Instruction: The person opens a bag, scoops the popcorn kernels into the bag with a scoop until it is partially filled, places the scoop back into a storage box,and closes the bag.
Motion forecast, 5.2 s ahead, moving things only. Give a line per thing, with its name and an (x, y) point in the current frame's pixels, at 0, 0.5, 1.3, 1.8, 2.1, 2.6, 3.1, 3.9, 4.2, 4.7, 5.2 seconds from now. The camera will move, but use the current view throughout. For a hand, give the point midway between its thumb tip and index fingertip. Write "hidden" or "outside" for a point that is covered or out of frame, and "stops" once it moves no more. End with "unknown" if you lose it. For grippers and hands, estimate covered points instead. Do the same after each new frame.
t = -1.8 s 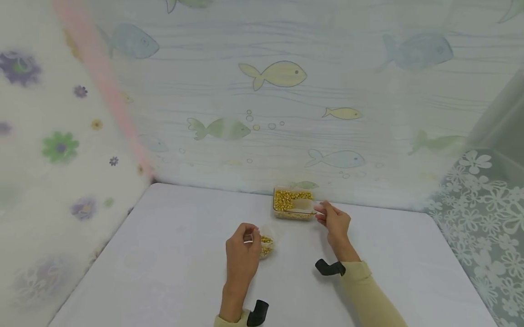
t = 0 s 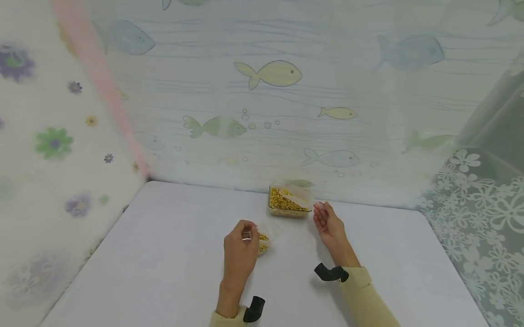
translucent white plastic scoop: (299, 198) (293, 210) (283, 228) (280, 230) (278, 230) (275, 233) (278, 233) (301, 206) (307, 197) (296, 202) (295, 201)
right hand: (320, 202) (318, 208) (305, 219) (302, 215) (297, 216) (293, 222) (297, 223) (330, 200) (326, 190) (311, 196) (311, 199)

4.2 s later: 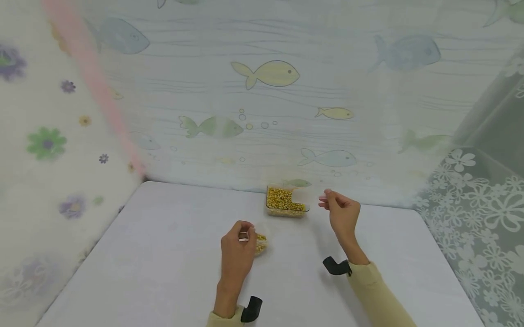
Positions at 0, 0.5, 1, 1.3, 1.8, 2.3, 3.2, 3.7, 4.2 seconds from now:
translucent white plastic scoop: (305, 197) (294, 202) (292, 201) (292, 201) (294, 197) (296, 195) (291, 196) (286, 205) (284, 225)
right hand: (323, 190) (308, 196) (309, 198) (308, 199) (311, 200) (313, 200) (311, 202) (309, 206) (305, 217)

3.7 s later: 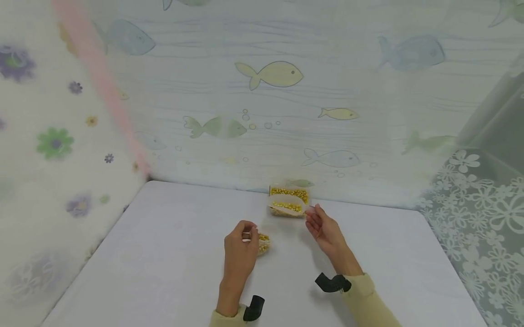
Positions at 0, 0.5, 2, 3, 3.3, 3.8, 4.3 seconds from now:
translucent white plastic scoop: (289, 205) (286, 225) (279, 230) (290, 226) (301, 211) (302, 203) (298, 203)
right hand: (312, 206) (307, 218) (298, 216) (315, 215) (329, 204) (321, 196) (312, 199)

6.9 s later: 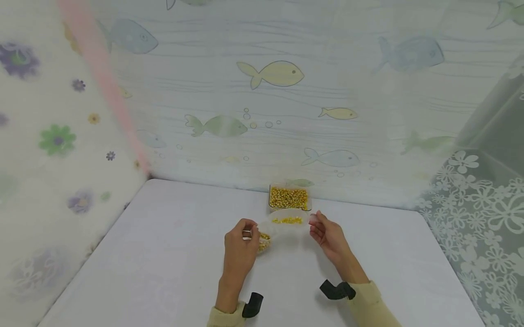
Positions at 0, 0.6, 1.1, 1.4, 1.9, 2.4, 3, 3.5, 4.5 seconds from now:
translucent white plastic scoop: (289, 218) (284, 232) (284, 227) (280, 228) (280, 232) (298, 216) (307, 199) (296, 201) (295, 200)
right hand: (312, 215) (305, 221) (307, 216) (303, 216) (303, 218) (325, 207) (326, 195) (310, 196) (312, 202)

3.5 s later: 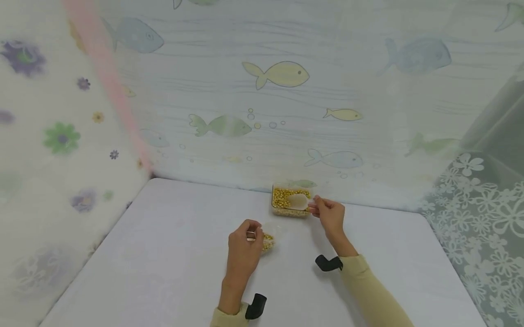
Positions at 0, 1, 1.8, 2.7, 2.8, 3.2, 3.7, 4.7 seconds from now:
translucent white plastic scoop: (299, 202) (298, 201) (302, 197) (302, 207) (301, 209) (296, 218) (285, 226) (290, 218)
right hand: (313, 197) (315, 203) (323, 203) (327, 209) (327, 209) (320, 212) (309, 212) (318, 204)

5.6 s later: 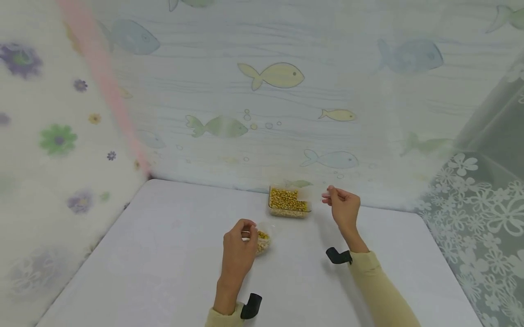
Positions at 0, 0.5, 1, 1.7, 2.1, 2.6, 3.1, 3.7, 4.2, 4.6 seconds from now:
translucent white plastic scoop: (309, 194) (301, 198) (295, 201) (295, 198) (299, 196) (298, 199) (295, 211) (282, 223) (280, 222) (292, 207)
right hand: (326, 187) (315, 193) (311, 199) (311, 201) (317, 200) (320, 202) (317, 206) (305, 208) (303, 208) (316, 198)

